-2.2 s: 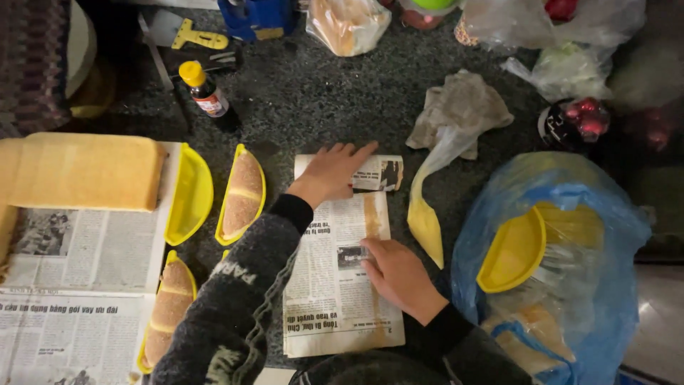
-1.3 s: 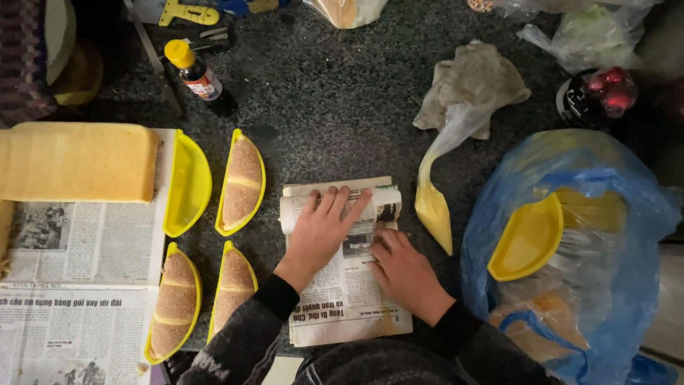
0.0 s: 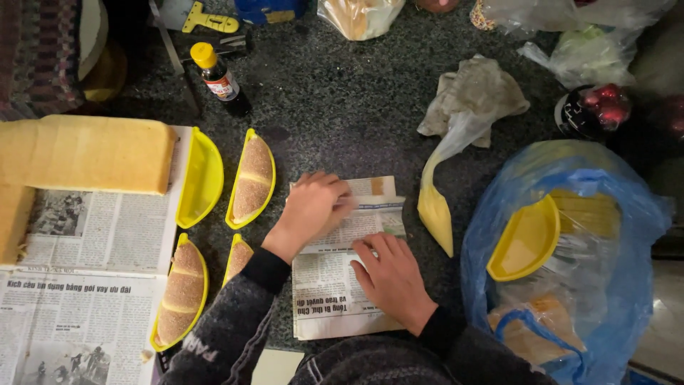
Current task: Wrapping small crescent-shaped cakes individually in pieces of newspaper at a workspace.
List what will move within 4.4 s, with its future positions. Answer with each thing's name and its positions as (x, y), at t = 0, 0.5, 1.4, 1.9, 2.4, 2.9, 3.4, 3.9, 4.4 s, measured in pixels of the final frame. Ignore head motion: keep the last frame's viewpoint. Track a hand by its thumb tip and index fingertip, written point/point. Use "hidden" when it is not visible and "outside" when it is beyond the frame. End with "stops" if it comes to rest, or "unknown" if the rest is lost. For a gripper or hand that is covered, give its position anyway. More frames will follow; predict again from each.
folded stained newspaper: (348, 259) (347, 258) (348, 257) (348, 257) (350, 255) (346, 236) (355, 256) (350, 259) (350, 264)
left hand: (351, 201)/(344, 199) (343, 187)/(336, 192) (347, 184)/(335, 189) (345, 183)/(334, 190) (330, 181)/(335, 180) (340, 134)/(338, 136) (380, 305)/(370, 304) (299, 329)/(301, 315) (316, 354)/(321, 336)
right hand: (352, 261)/(353, 247) (352, 257)/(352, 241) (350, 257)/(350, 238) (350, 257)/(350, 238) (348, 253)/(349, 233) (338, 217)/(344, 192) (420, 263)/(416, 253) (414, 281)/(411, 264) (411, 294)/(397, 287)

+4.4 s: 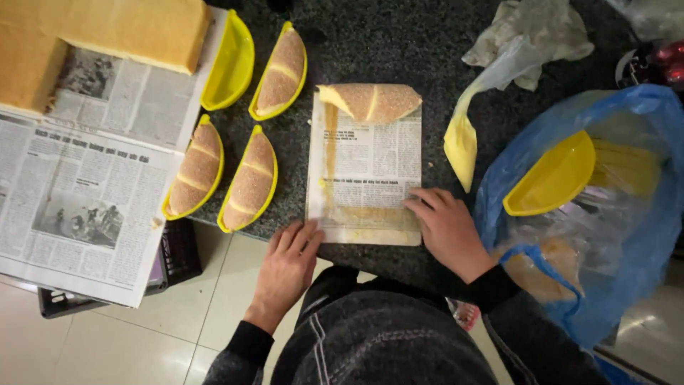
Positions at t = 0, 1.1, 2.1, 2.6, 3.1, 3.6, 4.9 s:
crescent-shaped cake: (372, 103) (372, 103) (372, 103) (372, 103) (382, 104) (387, 93) (378, 163)
yellow banana-shaped tray: (230, 61) (230, 61) (325, 81) (380, 160) (376, 162) (376, 162) (376, 179)
left hand: (315, 250)/(322, 235) (298, 225)/(304, 211) (293, 138)/(294, 139) (362, 186)/(367, 173) (370, 124)/(399, 73) (376, 115)/(401, 49) (362, 181)/(366, 128)
right hand: (418, 213)/(405, 206) (422, 203)/(418, 187) (448, 157)/(445, 156) (458, 153)/(455, 153) (459, 152)/(458, 152) (431, 174)/(426, 175) (398, 185)/(396, 147)

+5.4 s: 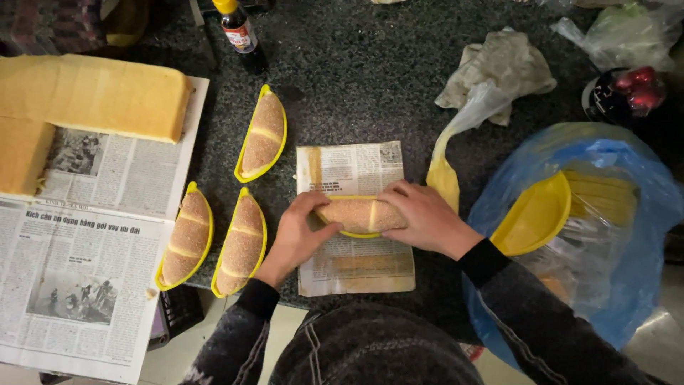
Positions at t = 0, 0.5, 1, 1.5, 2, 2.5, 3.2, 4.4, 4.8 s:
crescent-shaped cake: (363, 215) (366, 216) (369, 219) (361, 219) (357, 224) (353, 225) (359, 228) (333, 180) (216, 101)
yellow banana-shaped tray: (361, 225) (362, 224) (367, 224) (357, 221) (354, 225) (350, 225) (359, 231) (344, 176) (220, 102)
left hand: (340, 229)/(329, 203) (339, 227)/(324, 193) (339, 237)/(327, 182) (398, 234)/(404, 205) (395, 230)/(393, 217) (400, 219)/(405, 212) (319, 243)/(306, 221) (329, 214)/(335, 165) (239, 127)/(190, 80)
right hand: (381, 236)/(377, 202) (388, 236)/(384, 200) (395, 234)/(395, 176) (412, 200)/(409, 205) (408, 203)/(405, 207) (408, 200)/(404, 206) (394, 239)/(394, 205) (425, 190)/(425, 206) (412, 219)/(413, 214)

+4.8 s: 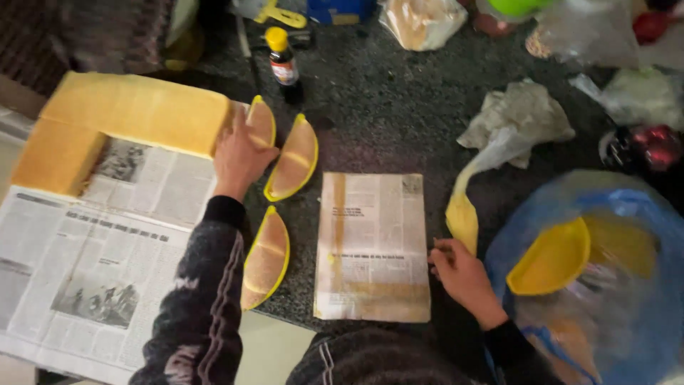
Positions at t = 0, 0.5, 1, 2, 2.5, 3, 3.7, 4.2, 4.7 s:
crescent-shaped cake: (258, 126) (257, 147) stops
yellow banana-shaped tray: (261, 127) (258, 149) stops
left hand: (276, 152)/(238, 106) (324, 259)/(314, 251) (412, 344)/(415, 318) (403, 339)/(411, 328) (322, 324)/(334, 304) (315, 305)/(328, 279) (355, 265)/(362, 256) (347, 275)/(348, 275) (334, 269)/(344, 266)
right hand: (433, 252)/(434, 247) (431, 271)/(437, 262) (425, 301)/(419, 282) (419, 298)/(419, 283) (433, 296)/(421, 278) (426, 273)/(419, 258) (393, 265)/(392, 234) stops

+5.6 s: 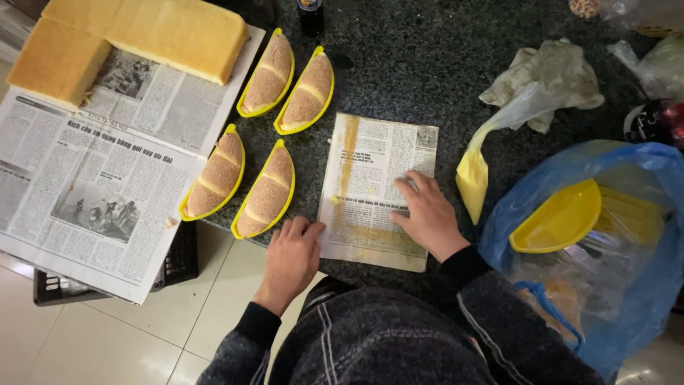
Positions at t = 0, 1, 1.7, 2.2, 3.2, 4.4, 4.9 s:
folded stained newspaper: (378, 192) (378, 192) (381, 198) (396, 171) stops
left hand: (315, 243)/(323, 229) (321, 236)/(320, 223) (325, 222)/(324, 226) (338, 179)/(336, 177) (428, 207)/(422, 224) (557, 280)/(538, 235) (576, 253)/(556, 264)
right hand: (391, 216)/(396, 183) (395, 211)/(400, 182) (441, 218)/(451, 206) (456, 207)/(452, 207) (459, 188)/(448, 206) (567, 235)/(549, 185) (663, 250)/(663, 245)

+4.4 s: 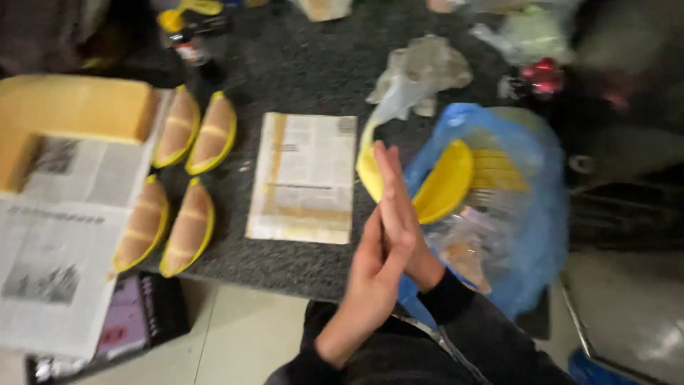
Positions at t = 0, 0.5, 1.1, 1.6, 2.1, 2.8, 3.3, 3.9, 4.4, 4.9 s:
clear plastic lid: hidden hidden (563, 202) (362, 178) (240, 197) (189, 176) (179, 195) (187, 193) (184, 168) (196, 166)
left hand: (398, 230)/(386, 197) (433, 206)/(425, 220) (443, 219)/(443, 199) (367, 195)/(381, 187) (255, 222)/(249, 198) (183, 180)/(189, 171) (190, 180)/(190, 166) (196, 171)/(202, 166) (190, 172)/(193, 166) (202, 177)/(205, 175)
right hand: (390, 189)/(377, 153) (519, 185)/(520, 181) (573, 203)/(580, 198) (396, 227)/(379, 202) (247, 209)/(244, 172) (212, 181)/(213, 142) (187, 195)/(186, 154) (195, 187)/(191, 152) (201, 185)/(195, 153) (211, 172)/(212, 135)

